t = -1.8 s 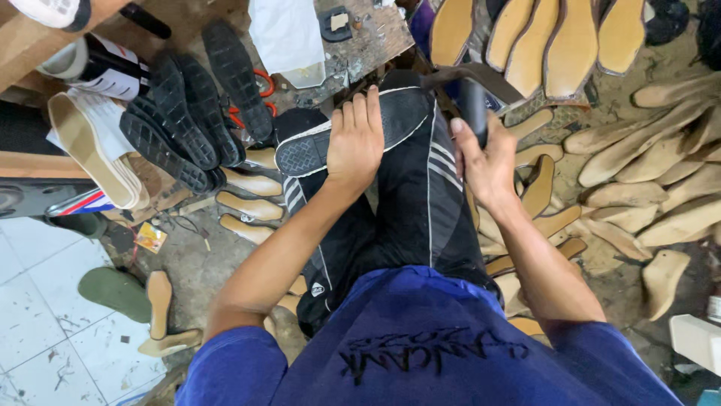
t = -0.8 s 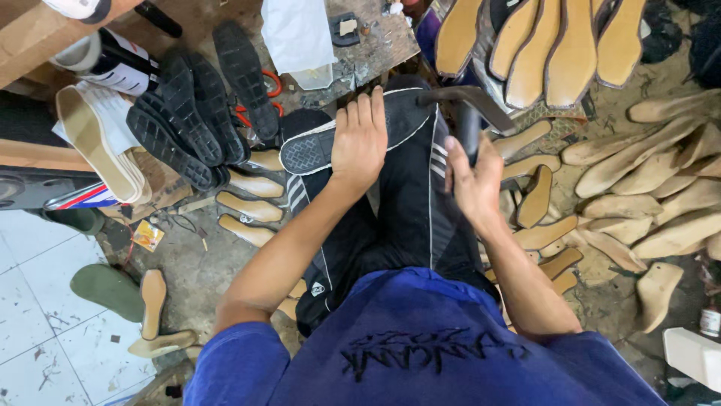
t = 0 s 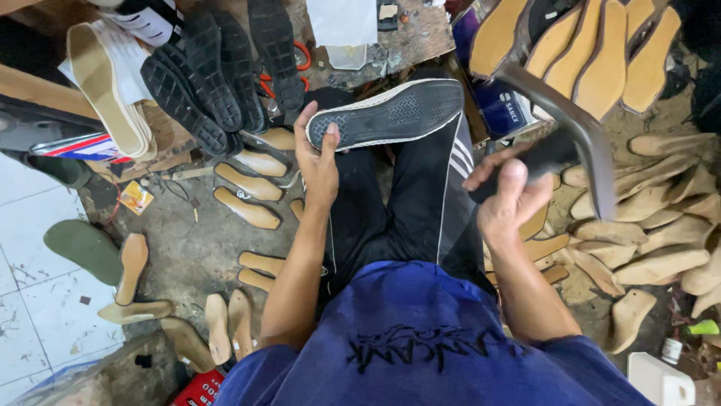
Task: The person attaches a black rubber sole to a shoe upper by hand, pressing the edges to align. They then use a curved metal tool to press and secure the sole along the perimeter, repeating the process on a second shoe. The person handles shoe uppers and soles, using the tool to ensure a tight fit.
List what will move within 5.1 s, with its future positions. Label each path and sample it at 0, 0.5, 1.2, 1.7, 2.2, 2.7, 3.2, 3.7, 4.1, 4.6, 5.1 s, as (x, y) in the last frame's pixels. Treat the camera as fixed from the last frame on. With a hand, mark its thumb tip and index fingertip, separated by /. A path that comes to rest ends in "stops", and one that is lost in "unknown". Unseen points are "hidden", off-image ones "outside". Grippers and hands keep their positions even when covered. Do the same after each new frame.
curved metal hammer with black grip: (563, 144) (415, 157) (487, 222) (453, 264) (445, 269) stops
white woven shoe on wooden last with black sole: (385, 116) (390, 115) (394, 115) (385, 122) (386, 132) (367, 145) (377, 153) (413, 132) (420, 119) (399, 150) (358, 152)
left hand: (332, 125)/(316, 103) (337, 122)/(321, 102) (313, 125)/(327, 109) (282, 124)/(315, 108) (291, 112)/(353, 107) (398, 174)/(355, 102) (397, 164)/(351, 108) (412, 179)/(366, 116) (305, 141)/(307, 112) (293, 137)/(296, 105) (312, 142)/(270, 110)
right hand: (504, 165)/(500, 158) (403, 175)/(408, 158) (415, 202)/(414, 182) (461, 235)/(468, 229) (420, 170)/(441, 115) (387, 181)/(401, 105) (386, 204)/(398, 131) (450, 131)/(456, 104) (522, 118)/(503, 93) (473, 178)/(465, 129) (386, 223)/(403, 149)

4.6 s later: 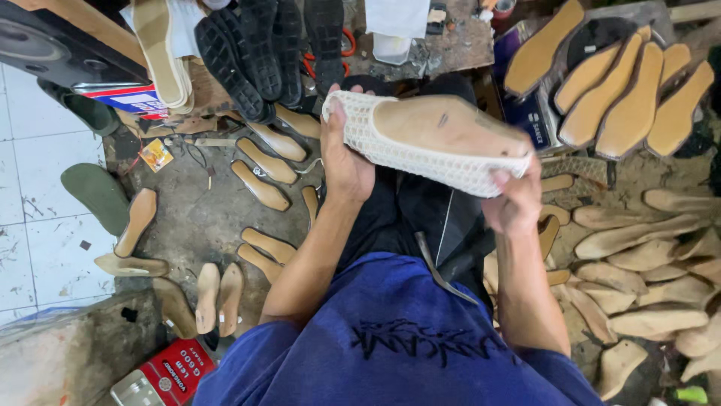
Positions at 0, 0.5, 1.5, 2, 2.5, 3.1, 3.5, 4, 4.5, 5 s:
curved metal hammer with black grip: (451, 270) (451, 270) (451, 270) (451, 270) (451, 270) (451, 270) (451, 270) (451, 270) (476, 186) (530, 149)
white woven shoe on wooden last with black sole: (428, 140) (389, 134) outside outside outside hidden hidden hidden hidden hidden
white woven shoe upper on wooden last: hidden hidden hidden hidden outside (387, 123) (399, 162) (364, 131) (406, 147) (412, 146)
left hand: (329, 110)/(337, 83) (349, 115)/(314, 80) unknown
right hand: (495, 177)/(495, 131) (403, 207)/(431, 141) (433, 146)/(448, 111) (433, 144)/(443, 114) (437, 144)/(446, 118) (401, 193)/(437, 126) (423, 218)/(410, 150) (444, 216)/(447, 193) (468, 214)/(473, 203) (479, 156)/(483, 156)

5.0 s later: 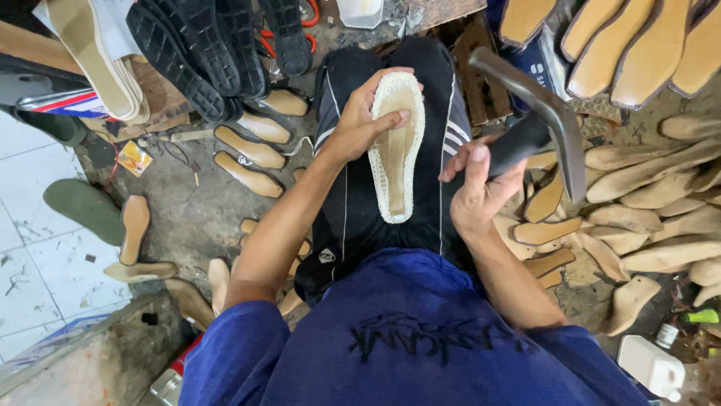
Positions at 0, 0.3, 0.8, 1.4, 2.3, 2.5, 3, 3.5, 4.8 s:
curved metal hammer with black grip: (535, 129) (516, 120) (430, 122) (439, 121) (443, 251) stops
white woven shoe upper on wooden last: (395, 147) (395, 149) (390, 158) (387, 162) (368, 152) (368, 152) (368, 152) (382, 161) (299, 138)
black rubber sole: (286, 28) (286, 28) (286, 28) (286, 28) outside outside (424, 100) (509, 97) (438, 105)
left hand: (406, 117)/(411, 75) (408, 118)/(412, 75) (406, 117)/(410, 74) (395, 117)/(398, 75) (314, 34)/(284, 15) (296, 19)/outside (372, 162)/(377, 110) (385, 123)/(368, 96) (326, 105)/(291, 44)
right hand: (476, 140)/(480, 138) (466, 128)/(473, 128) (421, 151)/(435, 127) (431, 156)/(437, 145) (416, 152)/(418, 138) (420, 154)/(420, 140) (422, 113)/(406, 98) (555, 53)/(491, 63) (436, 126)/(439, 90)

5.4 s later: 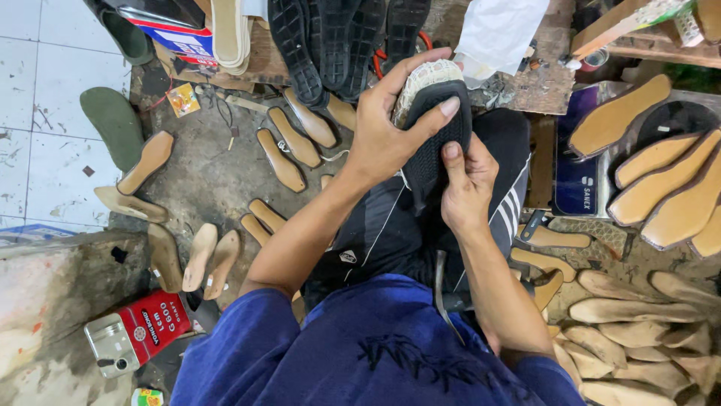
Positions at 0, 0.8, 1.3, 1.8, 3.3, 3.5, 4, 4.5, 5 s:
white woven shoe upper on wooden last: (424, 96) (424, 94) (418, 91) (398, 108) (395, 102) (395, 101) (395, 113) (473, 165) (480, 178)
black rubber sole: (433, 141) (434, 137) (423, 141) (389, 124) (388, 116) (386, 114) (393, 120) (481, 193) (467, 233)
left hand: (448, 106)/(445, 51) (445, 99)/(444, 60) (425, 94)/(433, 63) (363, 58)/(375, 36) (352, 34)/(367, 38) (368, 63)/(370, 47) (389, 114)/(364, 59) (410, 194)/(392, 164) (453, 236)/(449, 206)
right hand: (451, 144)/(440, 127) (449, 143)/(438, 130) (430, 142)/(420, 142) (399, 153)/(409, 178) (394, 127)/(414, 153) (394, 126)/(411, 151) (402, 142)/(402, 149) (505, 210)/(572, 186) (468, 238)/(514, 206)

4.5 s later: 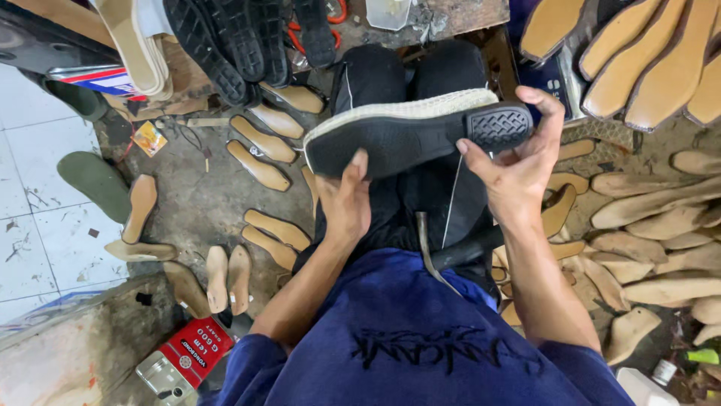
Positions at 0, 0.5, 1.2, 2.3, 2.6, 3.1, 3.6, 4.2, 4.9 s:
white woven shoe upper on wooden last: (403, 111) (419, 132) (420, 128) (425, 151) (462, 116) (420, 98) (361, 91) (364, 98) (399, 104)
black rubber sole: (417, 138) (423, 193) (416, 180) (427, 178) (458, 159) (423, 136) (362, 121) (369, 121) (405, 129)
left hand: (360, 161)/(336, 136) (415, 190)/(402, 161) (413, 171)/(402, 150) (446, 188)/(438, 122) (482, 173)/(498, 111) (437, 156)/(443, 95) (376, 128)/(361, 88) (358, 120)/(329, 94) (410, 130)/(404, 91)
right hand: (457, 145)/(515, 97) (435, 186)/(471, 138) (426, 176)/(447, 138) (429, 212)/(486, 140) (469, 144)/(513, 128) (435, 139)/(470, 119) (376, 134)/(408, 99) (375, 119)/(392, 98) (425, 126)/(443, 116)

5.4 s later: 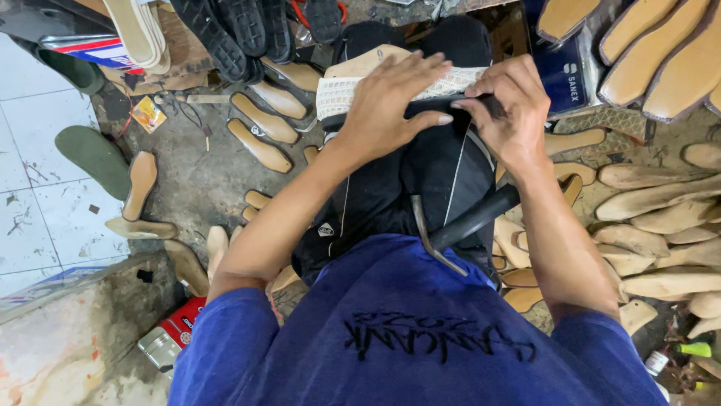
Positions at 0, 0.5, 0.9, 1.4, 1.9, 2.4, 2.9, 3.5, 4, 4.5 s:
white woven shoe upper on wooden last: (406, 86) (406, 83) (413, 82) (415, 70) (397, 92) (426, 100) (422, 96) (422, 93) (404, 91) (411, 88)
black rubber sole: (417, 109) (409, 106) (418, 106) (422, 87) (390, 120) (406, 143) (421, 137) (422, 133) (403, 126) (411, 120)
left hand: (438, 112)/(439, 67) (456, 103)/(461, 66) (461, 99)/(465, 66) (462, 87)/(462, 42) (406, 125)/(389, 76) (412, 154)/(415, 106) (403, 141)/(406, 109) (398, 142)/(393, 112) (378, 139)/(370, 102) (384, 134)/(390, 107)
right hand: (456, 104)/(475, 90) (469, 97)/(485, 80) (464, 96)/(475, 67) (469, 81)/(488, 32) (403, 127)/(425, 82) (419, 142)/(436, 137) (406, 148)/(435, 124) (402, 140)/(429, 120) (390, 138)/(404, 124) (421, 132)/(423, 110)

